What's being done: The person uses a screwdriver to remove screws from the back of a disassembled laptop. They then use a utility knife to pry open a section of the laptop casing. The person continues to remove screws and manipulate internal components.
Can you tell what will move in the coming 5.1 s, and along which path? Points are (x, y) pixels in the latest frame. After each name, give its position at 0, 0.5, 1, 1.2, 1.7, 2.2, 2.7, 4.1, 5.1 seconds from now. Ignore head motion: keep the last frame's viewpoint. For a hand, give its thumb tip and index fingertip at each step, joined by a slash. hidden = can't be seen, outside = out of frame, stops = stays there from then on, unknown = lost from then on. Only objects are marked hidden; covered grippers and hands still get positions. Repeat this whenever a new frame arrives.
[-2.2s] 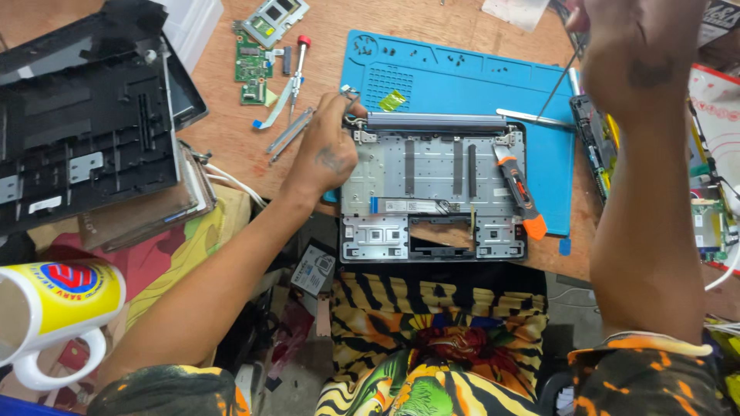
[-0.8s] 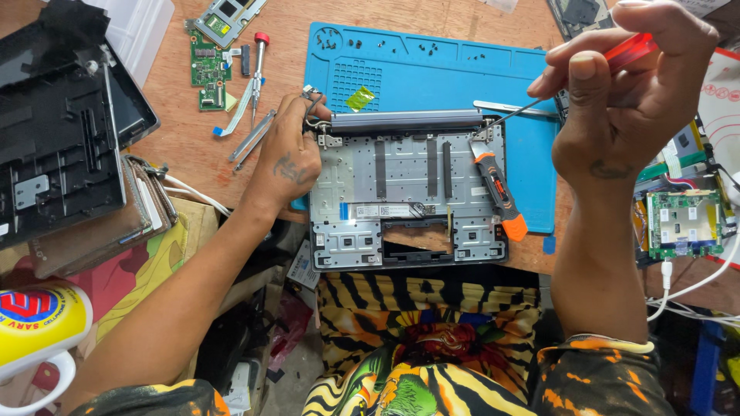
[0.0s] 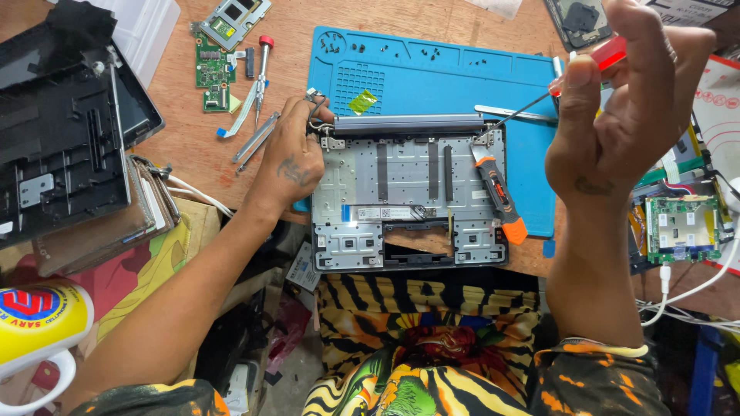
red-handled long screwdriver: (557, 89) (554, 91) (551, 91) (549, 99) (550, 98) (551, 110) (551, 103) stops
right hand: (576, 70)/(614, 25) (567, 75)/(614, 47) (570, 82)/(594, 49) (554, 99)/(596, 53) (577, 83)/(603, 54) (557, 101)/(598, 72) (578, 94)/(607, 57) (556, 92)/(598, 61) (556, 95)/(607, 57)

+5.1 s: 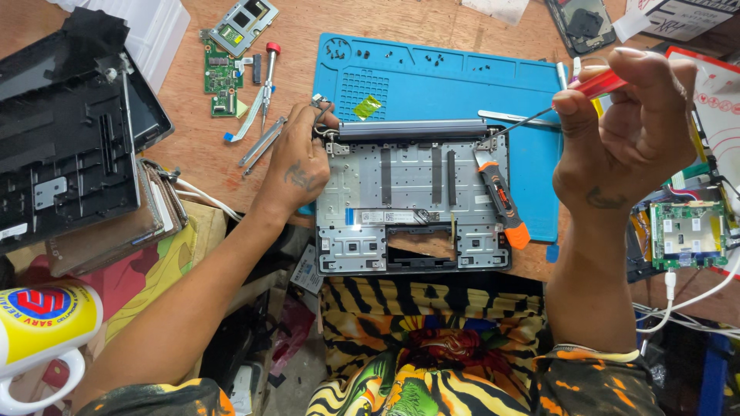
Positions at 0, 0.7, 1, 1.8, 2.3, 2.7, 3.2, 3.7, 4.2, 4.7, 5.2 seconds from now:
right hand: (562, 101)/(613, 63) (579, 90)/(626, 55) (558, 105)/(621, 63) (564, 107)/(630, 54) (566, 97)/(631, 52) (583, 91)/(628, 50) (578, 94)/(630, 55) (573, 102)/(635, 59) (582, 90)/(625, 56) (579, 96)/(627, 55) (577, 95)/(619, 65)

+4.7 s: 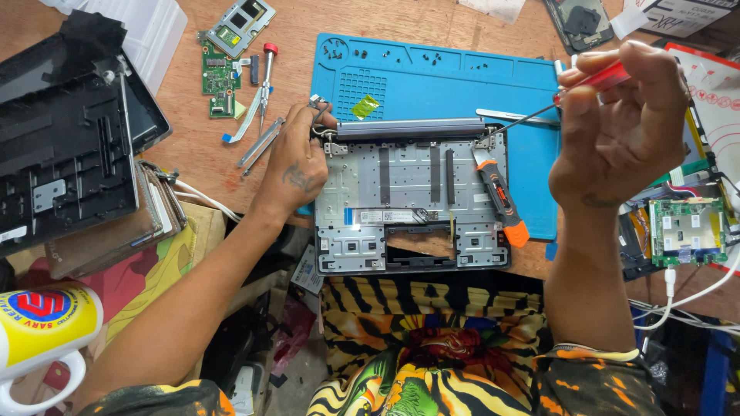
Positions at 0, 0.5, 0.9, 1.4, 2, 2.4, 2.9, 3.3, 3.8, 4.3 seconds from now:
red-handled long screwdriver: (560, 101) (559, 105) (561, 101) (559, 104) (565, 105) (572, 107) (571, 102) (565, 111) (583, 110) (589, 108)
left hand: (309, 144)/(330, 121) (311, 145)/(330, 120) (311, 145)/(330, 121) (309, 144)/(328, 120) (320, 141)/(321, 127) (344, 147)/(327, 150) (462, 292)/(476, 236) (441, 285)/(474, 229) (434, 288)/(468, 238) (432, 281)/(463, 230)
right hand: (576, 96)/(624, 55) (574, 96)/(616, 65) (594, 91)/(637, 61) (563, 103)/(630, 66) (567, 95)/(636, 57) (559, 100)/(629, 57) (539, 100)/(623, 49) (537, 108)/(665, 54) (563, 103)/(669, 58) (579, 103)/(659, 64)

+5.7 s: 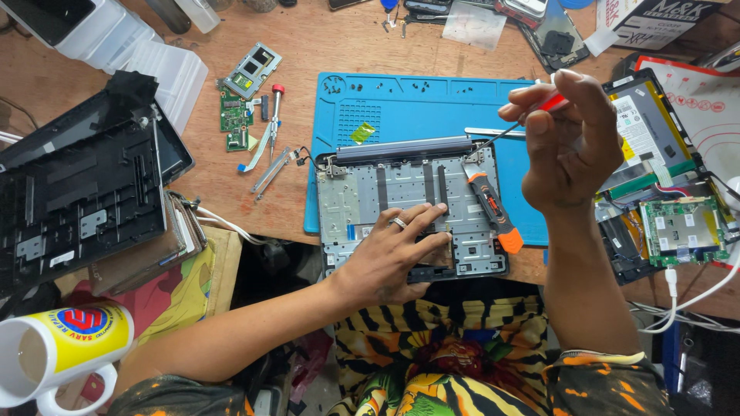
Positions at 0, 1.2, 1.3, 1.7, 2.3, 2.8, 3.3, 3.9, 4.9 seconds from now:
right hand: (531, 123)/(561, 78) (542, 118)/(563, 74) (545, 116)/(570, 72) (518, 126)/(550, 89) (531, 118)/(553, 74) (513, 121)/(547, 84) (526, 115)/(552, 73) (519, 116)/(549, 88) (511, 119)/(552, 86)

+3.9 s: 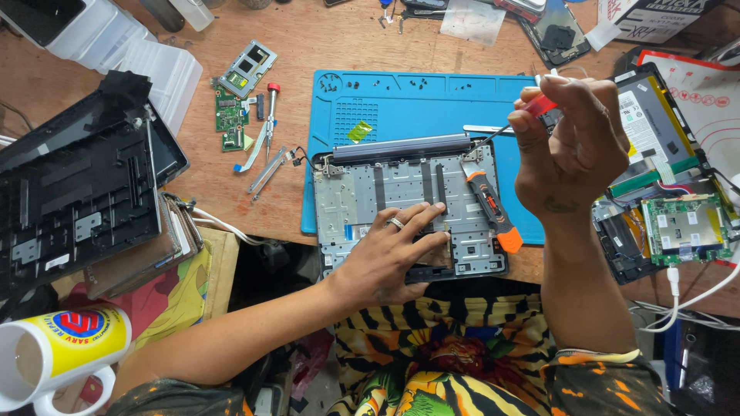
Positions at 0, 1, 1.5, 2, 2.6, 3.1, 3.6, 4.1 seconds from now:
right hand: (514, 113)/(545, 85) (507, 117)/(548, 83) (514, 116)/(549, 75) (511, 122)/(554, 82) (520, 112)/(562, 71) (515, 121)/(558, 86) (526, 113)/(559, 74) (515, 105)/(552, 70)

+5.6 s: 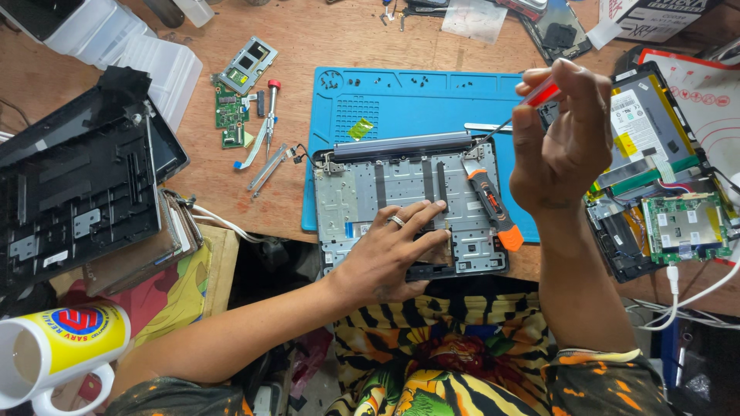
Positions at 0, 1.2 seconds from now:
right hand: (520, 110)/(558, 64) (503, 112)/(541, 73)

